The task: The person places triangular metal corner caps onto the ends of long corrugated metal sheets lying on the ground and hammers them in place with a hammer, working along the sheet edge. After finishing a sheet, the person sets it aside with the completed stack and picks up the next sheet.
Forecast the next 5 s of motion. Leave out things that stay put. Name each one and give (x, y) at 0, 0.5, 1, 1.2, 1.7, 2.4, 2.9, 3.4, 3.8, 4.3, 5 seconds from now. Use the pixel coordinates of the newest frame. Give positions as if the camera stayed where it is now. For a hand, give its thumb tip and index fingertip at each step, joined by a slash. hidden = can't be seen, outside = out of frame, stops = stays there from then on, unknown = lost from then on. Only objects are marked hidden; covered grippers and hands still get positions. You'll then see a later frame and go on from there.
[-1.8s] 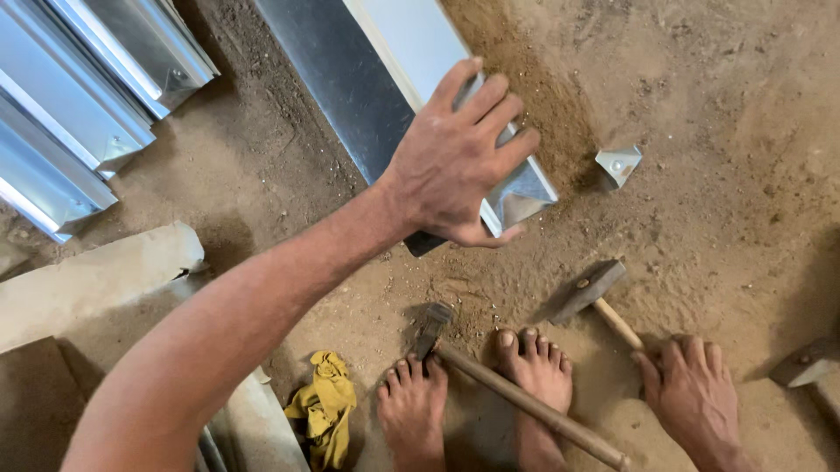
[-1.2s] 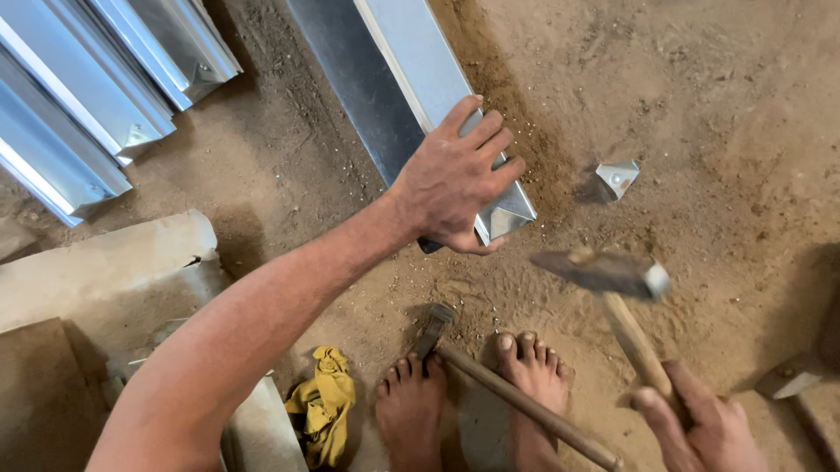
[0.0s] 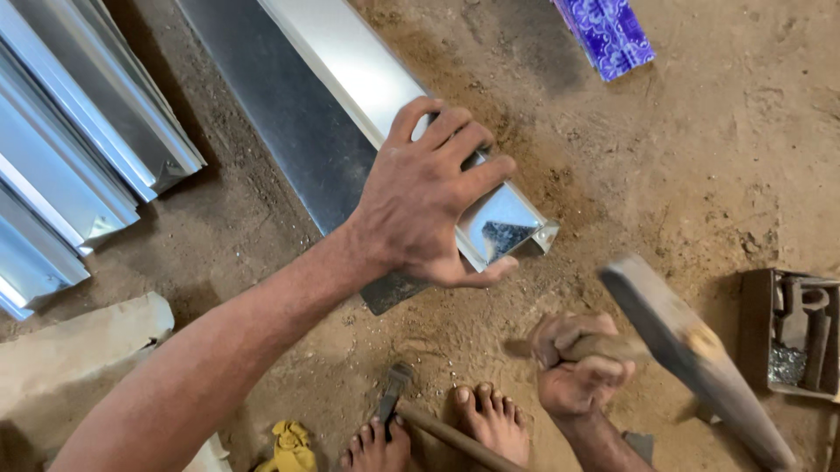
long folded metal sheet: (400, 98) (380, 97) (375, 168) (368, 167) (371, 171) (374, 172) (367, 162) (375, 168) (376, 161) (370, 163) (313, 138)
hammer with light wooden handle: (656, 347) (581, 293) (561, 366) (524, 364) (425, 330) (405, 360) (524, 400) (549, 393) (581, 356) (493, 318) (519, 342)
hammer with dark wooden handle: (446, 433) (446, 433) (446, 433) (446, 433) (446, 433) (446, 433) (446, 433) (446, 433) (446, 433) (446, 433) (431, 408)
triangular metal corner cap: (505, 237) (497, 228) (452, 278) (448, 281) (445, 283) (447, 281) (447, 278) (448, 280) (444, 279) (441, 279) (367, 252)
left hand: (515, 270)/(500, 167) (511, 258)/(496, 161) (465, 293)/(452, 226) (447, 297)/(439, 237) (449, 300)/(439, 237) (445, 298)/(434, 243) (446, 296)/(438, 240) (444, 299)/(435, 243) (432, 302)/(440, 242) (435, 297)/(436, 243) (354, 224)/(376, 207)
right hand: (592, 347)/(555, 337) (573, 337)/(554, 348) (614, 426)/(629, 405) (583, 432)/(585, 417) (555, 401)/(571, 369) (511, 388)/(530, 368) (557, 387)/(573, 377) (496, 400)/(513, 395) (627, 395)/(649, 399) (571, 385)/(582, 371) (456, 439)/(458, 403)

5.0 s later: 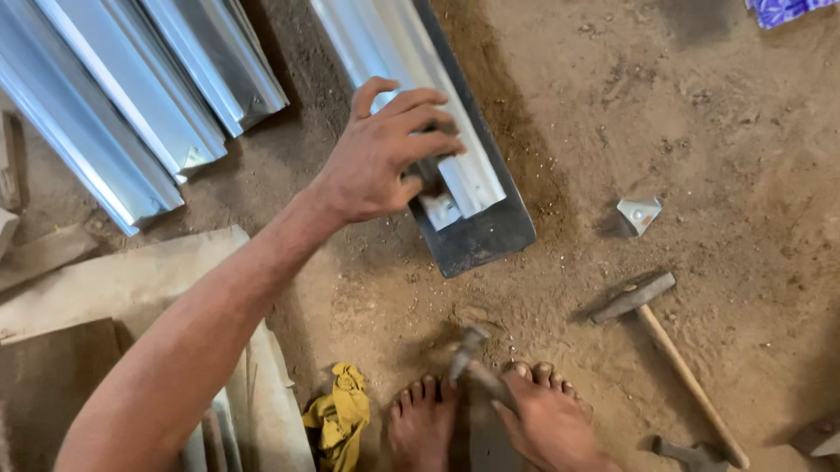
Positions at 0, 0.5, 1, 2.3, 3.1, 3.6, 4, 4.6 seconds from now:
long folded metal sheet: (400, 79) (392, 87) (393, 86) (389, 69) outside (414, 75) (418, 110) (406, 119)
hammer with dark wooden handle: (488, 378) (590, 277) (451, 307) (521, 379) stops
triangular metal corner cap: (639, 214) (639, 214) (639, 214) (641, 215) hidden hidden (562, 294) (554, 306)
left hand: (432, 178)/(458, 161) (540, 138)/(470, 145) (551, 135)/(484, 134) (544, 128)/(471, 143) (363, 9)/outside (437, 206)/(471, 147) (473, 260)/(519, 218) (471, 245)/(499, 241)
right hand: (506, 410)/(512, 375) (568, 307)/(573, 282) (480, 316)/(483, 293) (630, 240)/(656, 227) unknown

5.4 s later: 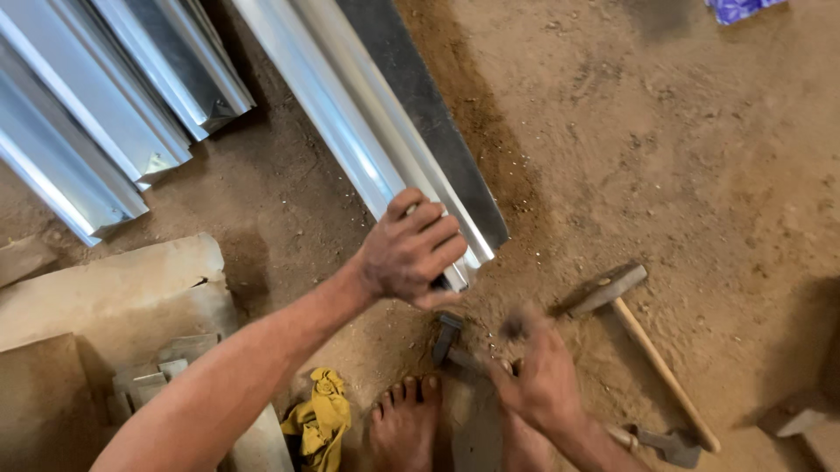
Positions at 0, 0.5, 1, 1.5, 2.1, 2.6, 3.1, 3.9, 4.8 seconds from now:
long folded metal sheet: (367, 131) (384, 139) (387, 145) (381, 148) (389, 179) (392, 186) (375, 178) (371, 173) (385, 171)
hammer with light wooden handle: (638, 334) (638, 334) (638, 334) (638, 334) (638, 334) (638, 334) (638, 334) (639, 323) (536, 305)
hammer with dark wooden handle: (472, 361) (558, 345) (532, 303) (542, 358) (485, 374) stops
triangular metal corner cap: hidden hidden hidden hidden (463, 296) (456, 283) (441, 290) (437, 279) (445, 274)
left hand: (473, 294)/(450, 245) (457, 264)/(445, 224) (465, 251)/(445, 225) (468, 278)/(473, 246) (473, 307)/(430, 241) (477, 292)/(447, 243) (461, 298)/(432, 253) (455, 291)/(431, 241) (465, 283)/(444, 237)
right hand: (474, 366)/(512, 312) (584, 358)/(586, 348) (545, 290)/(563, 271) (557, 341)/(543, 330) (457, 288)/(456, 288) (494, 332)/(481, 316) (483, 305)/(485, 297) (662, 372)/(684, 358) (598, 369)/(606, 332)

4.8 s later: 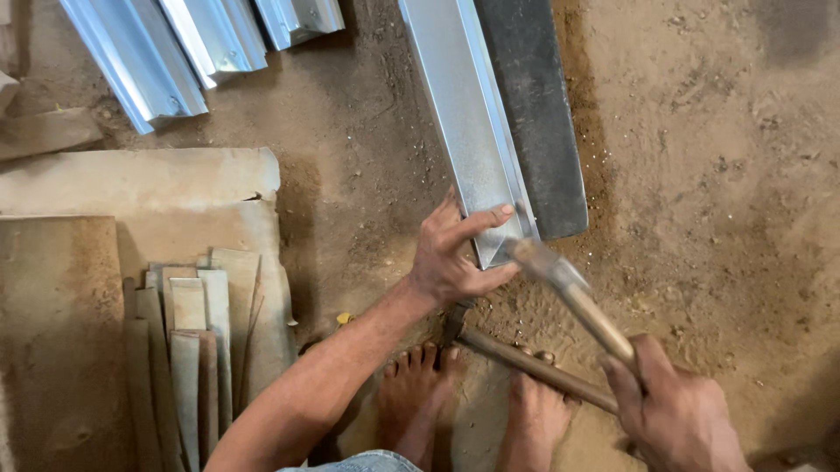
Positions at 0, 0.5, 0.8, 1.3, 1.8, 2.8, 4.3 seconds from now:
long folded metal sheet: (469, 131) (469, 132) (468, 120) (476, 105) (500, 107) (501, 78) (540, 75)
hammer with light wooden handle: (584, 304) (661, 377) (627, 324) (721, 381) (675, 376) stops
triangular metal corner cap: (501, 252) (506, 248) (509, 245) (516, 239) (524, 229) (541, 206) (553, 240)
left hand: (517, 266)/(513, 214) (512, 264)/(507, 211) (517, 263)/(510, 208) (521, 257)/(514, 204) (532, 233)/(544, 198) (519, 154)/(549, 131) (563, 260)/(575, 175)
right hand: (624, 381)/(639, 347) (622, 374)/(616, 344) (620, 375)/(631, 364) (558, 372)/(567, 350) (571, 360)/(564, 343) (563, 241)/(587, 212) (569, 251)/(571, 230)

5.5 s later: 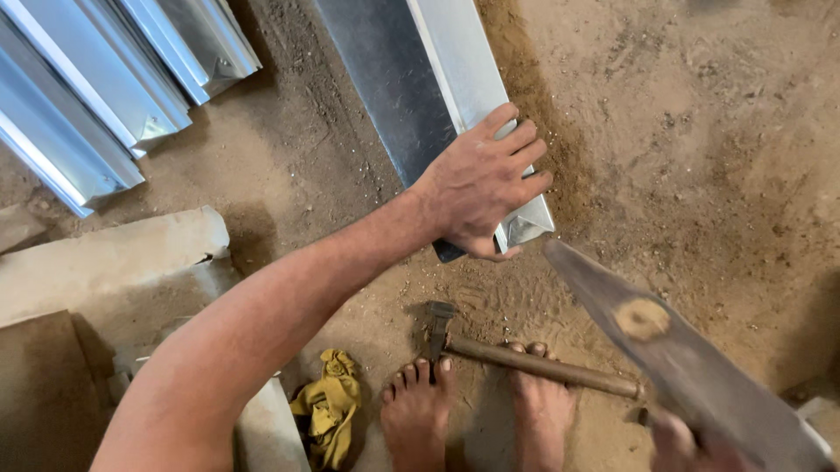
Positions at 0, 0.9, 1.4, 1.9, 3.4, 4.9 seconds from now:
long folded metal sheet: (472, 105) (467, 73) (469, 78) (455, 45) (395, 46) outside
hammer with light wooden handle: (656, 341) (694, 419) (806, 383) (688, 331) stops
hammer with dark wooden handle: (518, 361) (518, 361) (518, 361) (518, 361) (506, 280) hidden
left hand: (513, 253)/(516, 178) (509, 246)/(518, 180) (508, 252)/(527, 177) (500, 232)/(550, 170) (555, 122)/(475, 127) (224, 118)/(133, 65)
right hand: (639, 376)/(652, 361) (643, 366)/(654, 330) (531, 363)/(536, 333) (603, 350)/(620, 325) (518, 302)/(520, 254) unknown

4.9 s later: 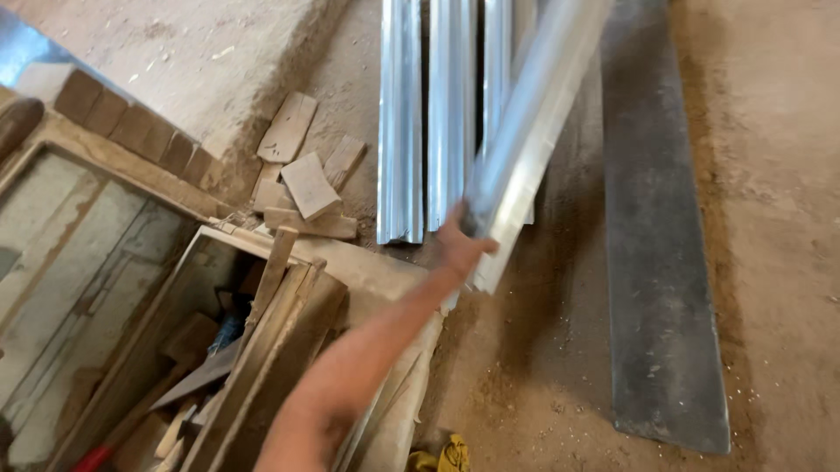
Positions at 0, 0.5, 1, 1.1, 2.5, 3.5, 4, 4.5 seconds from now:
long folded metal sheet: (532, 138) (393, 115) (405, 160) (412, 167) hidden hidden hidden hidden
left hand: (495, 245)/(467, 196) (406, 203)/(383, 175) (418, 189)/(392, 168) (435, 199)/(408, 172) outside outside outside outside

